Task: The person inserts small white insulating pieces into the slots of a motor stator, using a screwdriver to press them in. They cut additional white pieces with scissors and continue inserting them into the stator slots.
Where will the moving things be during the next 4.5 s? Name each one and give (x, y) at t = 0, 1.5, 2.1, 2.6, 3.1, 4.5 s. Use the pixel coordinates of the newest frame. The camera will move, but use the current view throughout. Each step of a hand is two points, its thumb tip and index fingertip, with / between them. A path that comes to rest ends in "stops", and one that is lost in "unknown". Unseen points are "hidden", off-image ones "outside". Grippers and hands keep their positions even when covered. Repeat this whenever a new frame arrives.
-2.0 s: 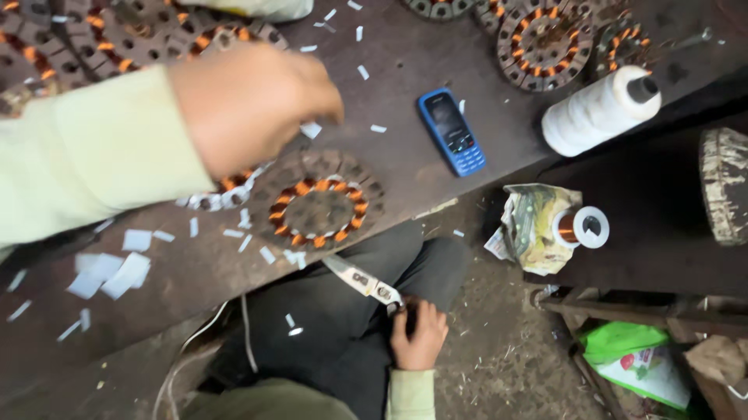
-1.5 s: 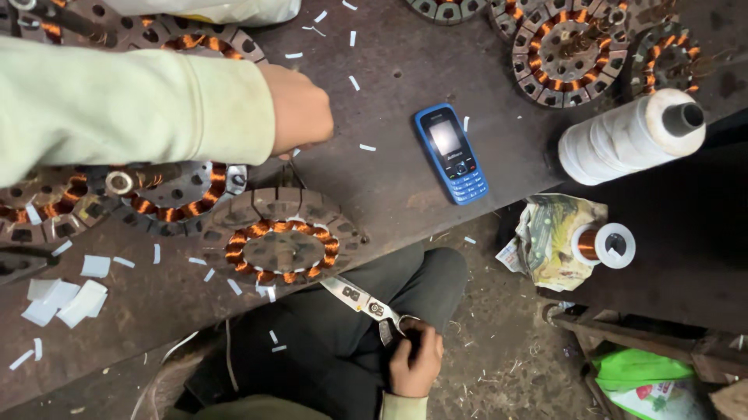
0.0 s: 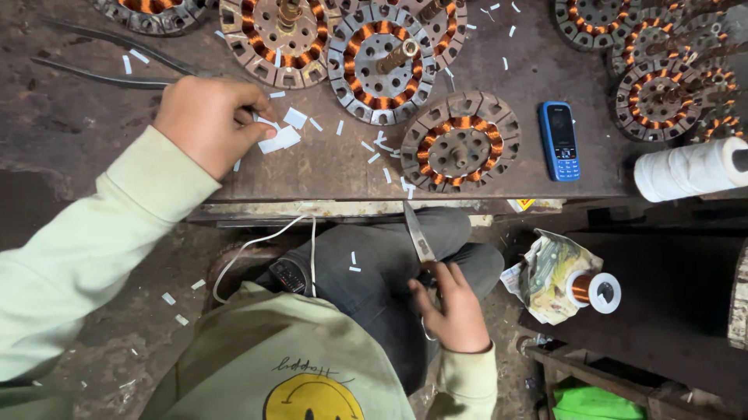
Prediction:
metal scissors: (425, 259) (441, 286) stops
stack of white insulating pieces: (277, 139) (325, 162) (331, 148) (343, 148) (337, 152) (343, 168)
left hand: (270, 133)/(263, 116) (302, 164)/(314, 155) (306, 154)/(312, 146) (329, 156)/(328, 142) (329, 156)/(330, 131) (334, 172)/(340, 162)
right hand: (414, 285)/(423, 268) (333, 161)/(332, 147) (361, 155)/(361, 146) (359, 159)/(364, 158) (347, 165)/(357, 162) (351, 178)/(352, 167)

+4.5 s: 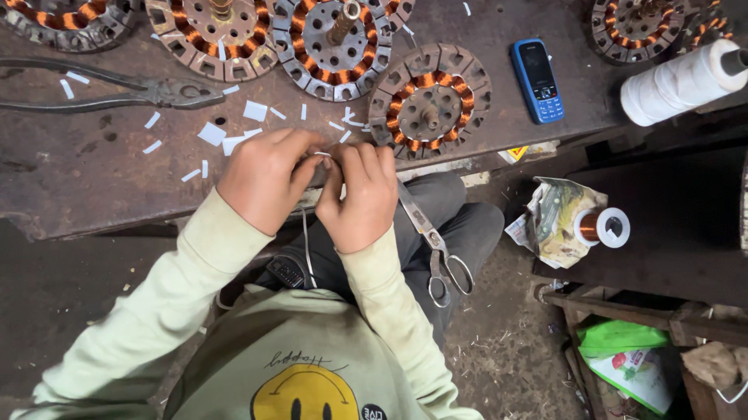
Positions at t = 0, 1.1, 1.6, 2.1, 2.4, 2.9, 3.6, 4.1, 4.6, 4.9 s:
metal scissors: (435, 240) (441, 255) (356, 229) (290, 190) (292, 198) (296, 201) (301, 205) (300, 207) (300, 209) (303, 216)
stack of white insulating pieces: (323, 155) (253, 126) (315, 135) (282, 134) (290, 138) (307, 140) (309, 151) (304, 153) (308, 157) (311, 159)
left hand: (316, 161)/(319, 149) (254, 136)/(255, 120) (302, 145)/(302, 128) (275, 148)/(272, 136) (278, 156)/(276, 145) (289, 160)/(286, 150) (291, 173)/(293, 162) (289, 176)/(291, 164) (287, 178)/(292, 168) (288, 182)/(291, 171)
right hand: (334, 164)/(332, 152) (449, 293)/(463, 275) (306, 270)/(336, 237) (259, 243)/(274, 225) (271, 244)/(278, 218) (278, 253)/(290, 242) (285, 255)/(296, 240) (279, 258)/(294, 240) (277, 257)/(295, 230) (289, 253)/(299, 244)

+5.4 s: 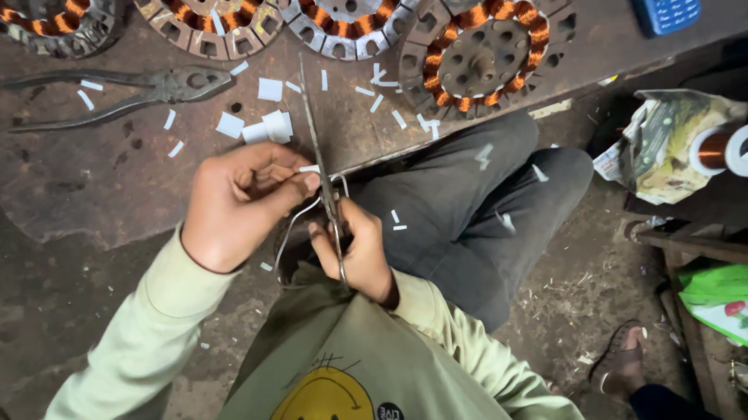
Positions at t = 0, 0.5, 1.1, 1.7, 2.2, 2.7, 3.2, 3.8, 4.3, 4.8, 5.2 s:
metal scissors: (328, 198) (334, 192) (328, 187) (328, 185) (325, 185) (326, 185) (325, 185) (326, 182) (326, 180) (325, 172) (325, 150)
stack of white insulating pieces: (309, 169) (177, 182) (77, 180) stops
white insulating paper piece: (230, 125) (230, 125) (230, 125) (230, 125) (230, 125) (230, 125) (203, 111) (230, 77) (242, 72) hidden hidden
left hand: (309, 186)/(309, 175) (171, 179)/(190, 178) (85, 186)/(68, 182) (219, 145)/(198, 122) (219, 123)/(219, 103) (165, 132)/(159, 120) (179, 113)/(179, 99) (212, 81)/(203, 72) (226, 70)/(217, 59) (257, 58)/(252, 54) (257, 48)/(262, 37)
right hand: (314, 224)/(332, 225) (309, 227)/(331, 230) (306, 225)/(327, 231) (304, 227)/(324, 233) (303, 227)/(324, 230) (303, 227)/(323, 229) (304, 227)/(323, 228) (304, 227)/(325, 229) (304, 226)/(324, 228) (304, 219)/(322, 218) (303, 197)/(316, 199)

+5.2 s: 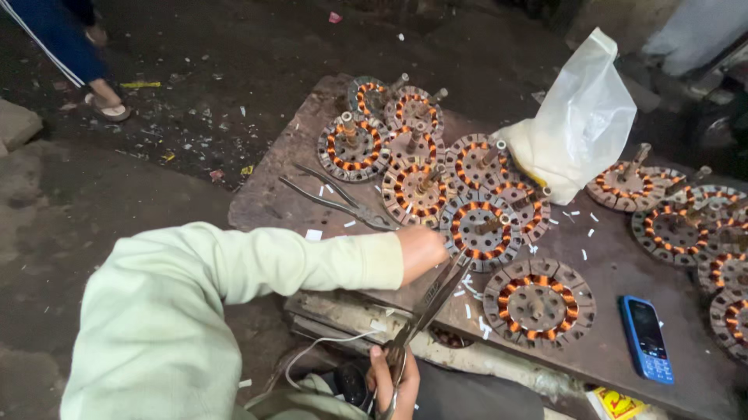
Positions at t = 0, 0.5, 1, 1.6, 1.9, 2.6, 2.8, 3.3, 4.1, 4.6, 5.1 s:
metal scissors: (409, 330) (408, 332) (409, 334) (393, 337) (390, 342) (392, 344) (396, 340) (397, 332) (409, 346) (413, 350) (414, 337)
white insulating paper piece: hidden hidden (413, 263) (407, 296) (409, 297) (411, 303) (409, 311) (416, 297) (359, 275) (325, 262) (333, 244)
left hand: (423, 262)/(428, 260) (422, 261)/(425, 260) (409, 264)/(414, 258) (400, 296)/(403, 289) (401, 299)/(403, 292) (403, 302)/(404, 297) (401, 307)/(404, 302) (409, 299)/(413, 291) (345, 253)/(349, 247) (324, 253)/(330, 250) (388, 262)/(394, 252)
right hand: (375, 350)/(381, 358) (377, 345)/(383, 356) (379, 350)/(384, 352) (361, 356)/(379, 357) (365, 364)/(376, 357) (369, 361)/(381, 363) (366, 355)/(385, 338) (370, 345)/(380, 345) (380, 355)/(393, 367) (384, 358)/(398, 373) (384, 349)/(395, 366)

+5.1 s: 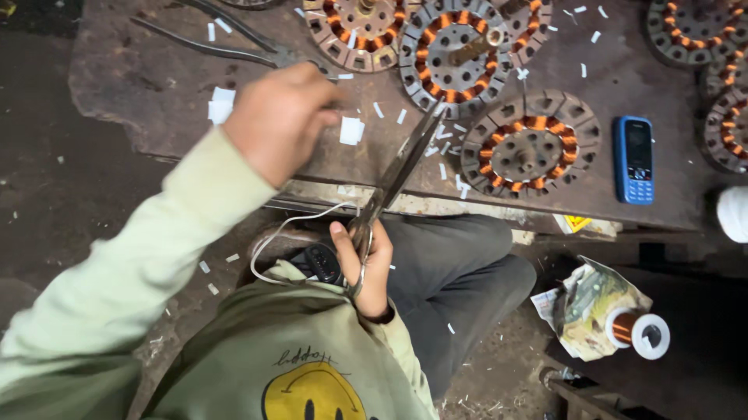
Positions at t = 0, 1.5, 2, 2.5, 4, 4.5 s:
white insulating paper piece: hidden (352, 110) (346, 115) (348, 118) (349, 128) (336, 157)
left hand: (328, 118)/(335, 100) (354, 112)/(361, 97) (351, 124)/(353, 99) (348, 133)/(356, 100) (343, 133)/(338, 118) (330, 158)/(328, 152)

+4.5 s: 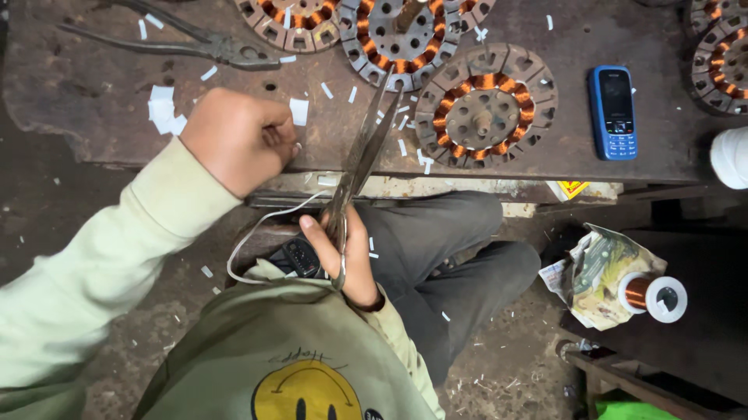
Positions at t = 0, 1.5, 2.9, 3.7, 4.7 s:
white insulating paper piece: (297, 146) (327, 133) (336, 143) (184, 104) hidden
left hand: (291, 148)/(287, 143) (322, 146)/(313, 138) (329, 157)/(319, 146) (170, 94)/(164, 93) (315, 130)/(316, 104)

